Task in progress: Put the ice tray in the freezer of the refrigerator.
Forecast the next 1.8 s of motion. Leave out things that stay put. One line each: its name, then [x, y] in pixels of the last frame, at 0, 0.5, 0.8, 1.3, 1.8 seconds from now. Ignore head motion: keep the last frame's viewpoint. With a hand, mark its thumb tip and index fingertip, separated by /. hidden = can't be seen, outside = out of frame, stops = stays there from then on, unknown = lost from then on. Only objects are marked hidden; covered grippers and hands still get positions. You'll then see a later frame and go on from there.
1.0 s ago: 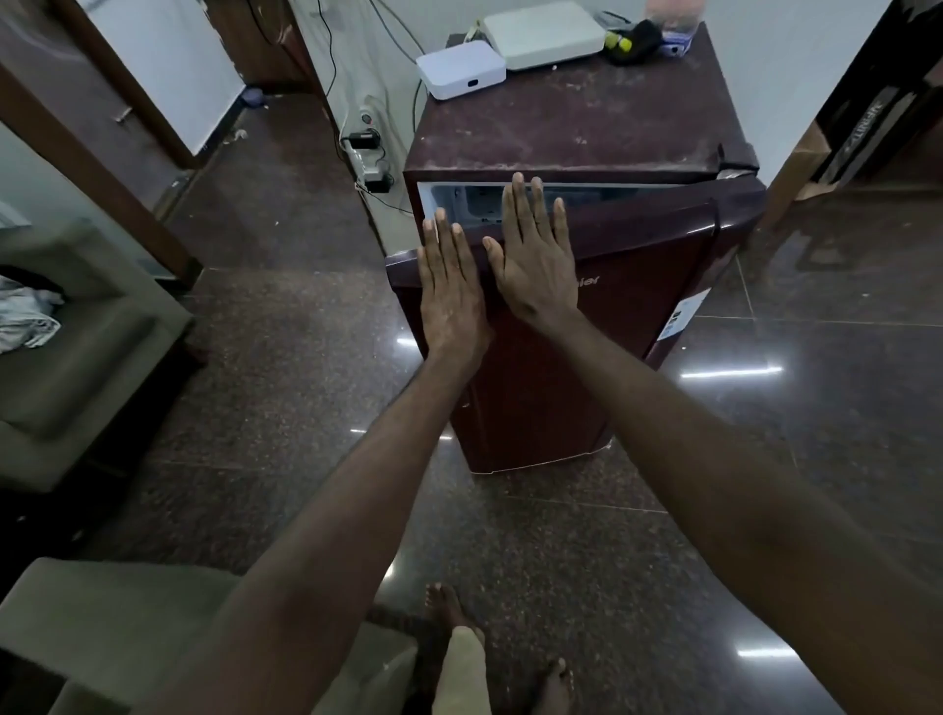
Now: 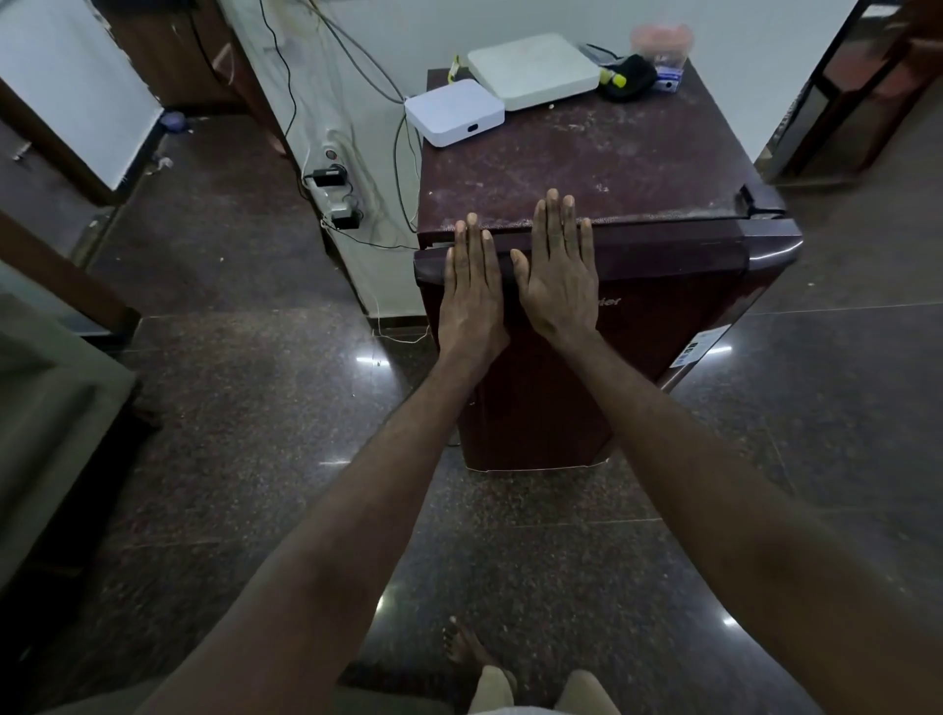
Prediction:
left hand: [495, 309]/[475, 236] [494, 318]/[474, 239] [525, 311]/[475, 237] [527, 314]/[475, 234] [506, 313]/[457, 239]

